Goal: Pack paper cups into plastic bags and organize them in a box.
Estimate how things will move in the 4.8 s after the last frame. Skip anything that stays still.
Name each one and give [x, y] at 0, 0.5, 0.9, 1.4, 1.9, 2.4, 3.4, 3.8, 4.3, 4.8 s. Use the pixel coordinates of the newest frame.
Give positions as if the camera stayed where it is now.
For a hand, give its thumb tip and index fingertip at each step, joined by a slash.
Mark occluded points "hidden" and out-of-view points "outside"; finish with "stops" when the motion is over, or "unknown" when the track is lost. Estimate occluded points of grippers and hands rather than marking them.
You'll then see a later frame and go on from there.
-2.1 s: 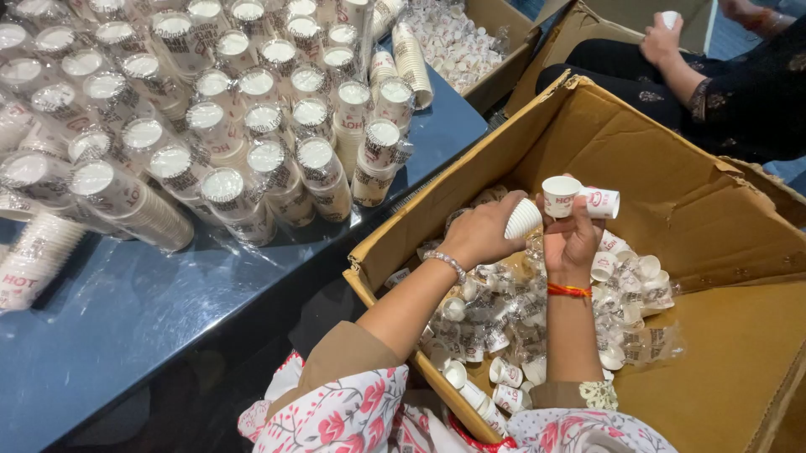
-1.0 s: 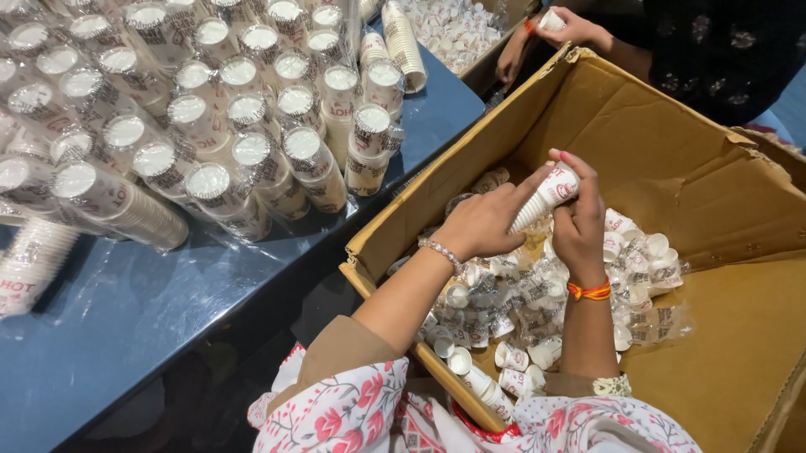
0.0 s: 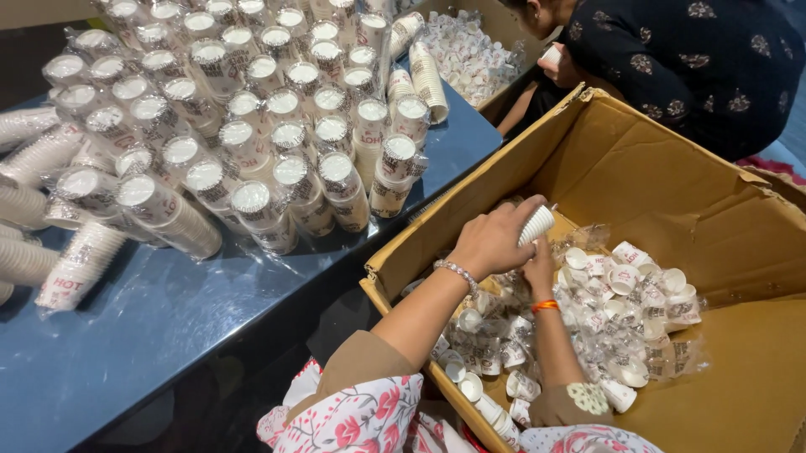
stack of white paper cups: [534, 225] [537, 233] [551, 238] [523, 195] [522, 201] [522, 209] [226, 314] [230, 259] [167, 300] [173, 300]
left hand: [530, 248]/[540, 194] [531, 263]/[547, 194] [547, 269]/[558, 204] [526, 216]/[524, 158] [521, 225]/[525, 166] [535, 230]/[530, 174] [261, 300]/[265, 259] [241, 292]/[258, 274] [218, 292]/[174, 292] [213, 285]/[161, 270]
right hand: [519, 253]/[534, 228] [555, 241]/[552, 206] [603, 203]/[593, 197] [515, 223]/[515, 212] [507, 254]/[501, 248] [482, 228]/[493, 214] [293, 296]/[272, 246] [271, 297]/[253, 264] [285, 304]/[262, 271] [174, 309]/[147, 282]

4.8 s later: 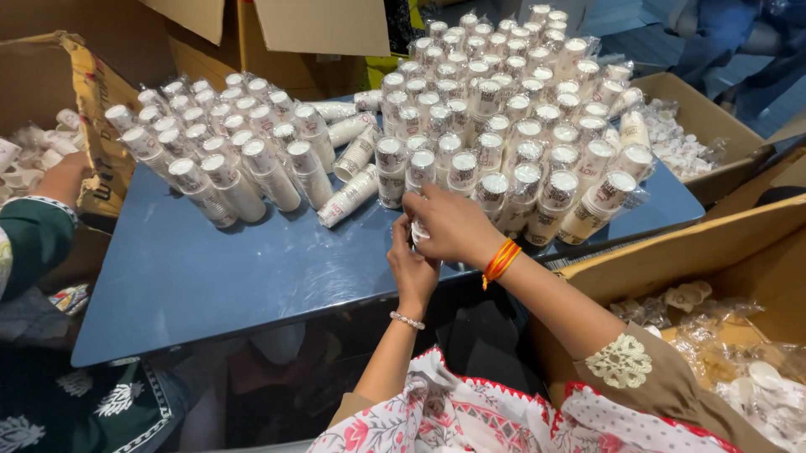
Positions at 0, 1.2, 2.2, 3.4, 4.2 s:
stack of white paper cups: [418, 234] [424, 228] [435, 238] [435, 238] [452, 299]
clear plastic bag: hidden hidden [633, 287] [448, 210] [460, 305]
left hand: [437, 237]/[412, 213] [442, 239]/[405, 212] [593, 277]/[591, 257] [415, 213]/[421, 234] [408, 236]/[406, 250]
right hand: [421, 239]/[414, 214] [555, 246]/[546, 212] [652, 288]/[651, 267] [464, 218]/[469, 188] [436, 251]/[430, 236]

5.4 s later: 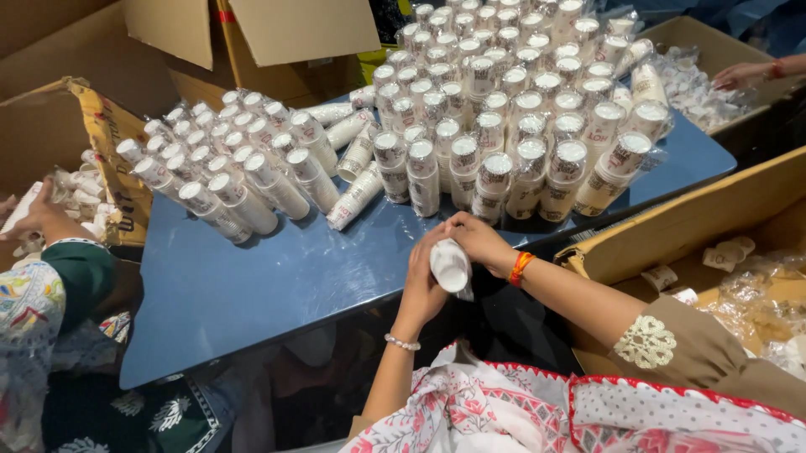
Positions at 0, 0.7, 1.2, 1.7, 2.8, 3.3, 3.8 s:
stack of white paper cups: [451, 266] [408, 197] stops
clear plastic bag: [453, 269] [408, 197] stops
left hand: [460, 276]/[447, 231] [436, 218]/[366, 211] outside [793, 322]/outside [762, 303]/[768, 242] [724, 264]/[742, 239] [802, 289]/outside
right hand: [446, 228]/[443, 231] [704, 268]/[691, 256] [769, 362]/[750, 350] [785, 323]/[769, 310] [631, 417]/[622, 370] [800, 275]/outside outside

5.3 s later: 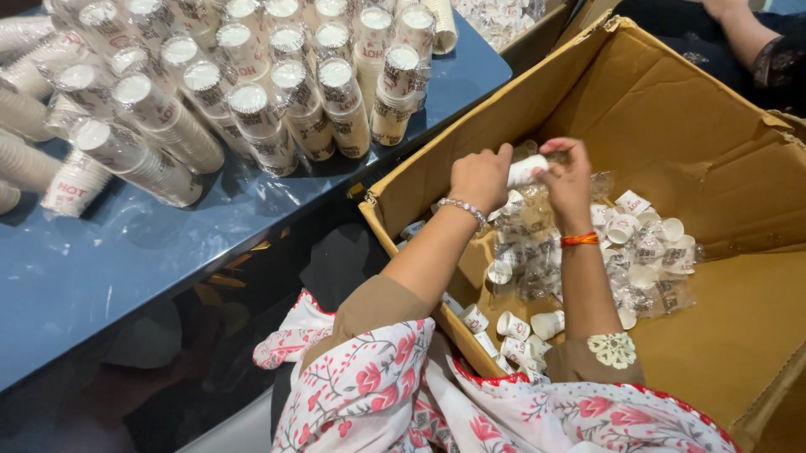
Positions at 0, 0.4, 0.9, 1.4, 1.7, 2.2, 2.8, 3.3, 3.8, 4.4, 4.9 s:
stack of white paper cups: [519, 172] [529, 169] [519, 164] [521, 167] [519, 169] [538, 165] [536, 167] [538, 165] [535, 165] [533, 162] [537, 156]
left hand: [501, 189]/[500, 162] [528, 190]/[530, 151] [513, 184]/[511, 150] [517, 186]/[513, 155] [515, 191]/[512, 156] [547, 186]/[552, 138] [556, 184]/[555, 129] [553, 183]/[551, 138] [539, 189]/[548, 127] [537, 179]/[543, 133] [556, 176]/[545, 122]
right hand: [532, 173]/[544, 147] [551, 161]/[552, 148] [553, 225]/[568, 206] [511, 244]/[516, 220] [519, 216]/[528, 203] [570, 161]/[574, 149] [578, 155]/[574, 155] [613, 149]/[598, 155] [575, 153]/[549, 144] [499, 197]/[511, 178] [563, 165]/[564, 168]

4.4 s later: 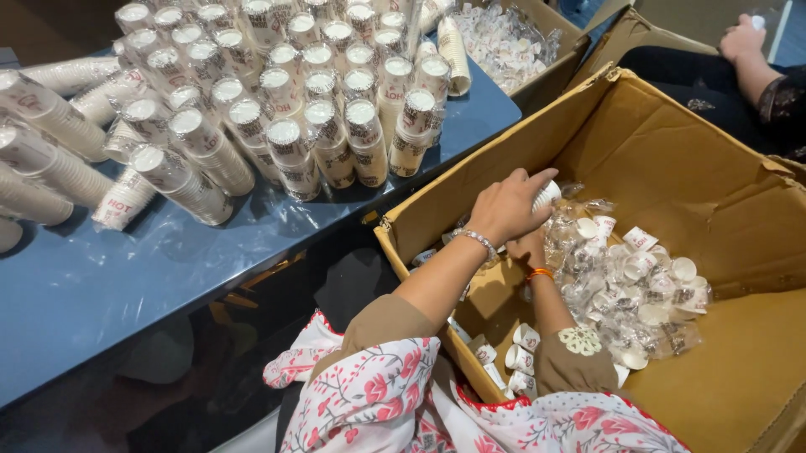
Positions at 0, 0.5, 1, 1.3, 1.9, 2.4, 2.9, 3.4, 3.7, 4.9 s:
stack of white paper cups: [544, 196] [551, 191] [566, 200] [555, 198] [550, 194] [565, 191] [509, 176] [540, 194] [525, 184] [530, 179]
left hand: [548, 213]/[554, 170] [566, 210]/[555, 160] [570, 222]/[585, 163] [561, 216]/[565, 174] [571, 205]/[560, 176] [576, 207]/[568, 168] [481, 126]/[506, 143] [532, 145]/[544, 153] [533, 143]/[520, 154] [558, 171]/[526, 134]
right hand: [512, 230]/[523, 211] [573, 200]/[575, 203] [575, 200]/[575, 196] [620, 176]/[643, 157] [644, 184]/[674, 170] [574, 194]/[594, 179] [523, 227]/[533, 182] [569, 189]/[563, 161] [554, 190]/[536, 189] [529, 228]/[513, 204]

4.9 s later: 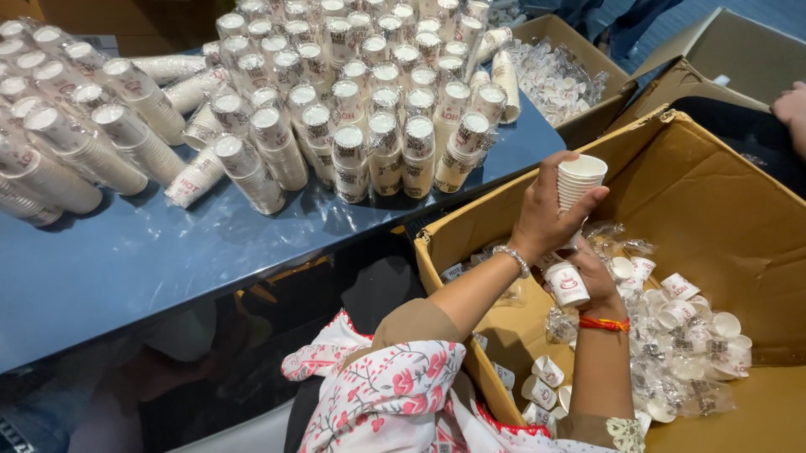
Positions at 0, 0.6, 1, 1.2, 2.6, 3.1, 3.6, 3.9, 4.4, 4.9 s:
stack of white paper cups: [577, 195] [567, 198] [582, 203] [584, 206] [609, 256] [445, 211] [297, 226] [269, 210] [275, 209] [301, 213]
few nested paper cups: hidden hidden hidden hidden [573, 395] [463, 284] [445, 232] [180, 189] [172, 209] hidden
left hand: [602, 194]/[574, 155] [592, 184]/[570, 149] [602, 191]/[592, 162] [602, 204]/[597, 170] [615, 279]/[633, 234] [478, 232]/[472, 170] [294, 250]/[316, 238] [331, 279]/[337, 258] [312, 216]/[258, 172] [332, 230]/[299, 203]
right hand: [562, 248]/[548, 224] [570, 245]/[571, 205] [569, 247]/[595, 202] [582, 240]/[628, 215] [476, 272]/[478, 270] [465, 290]/[463, 270] [460, 250]/[449, 213] [281, 196]/[262, 174] [265, 203]/[257, 179] [515, 292]/[510, 288]

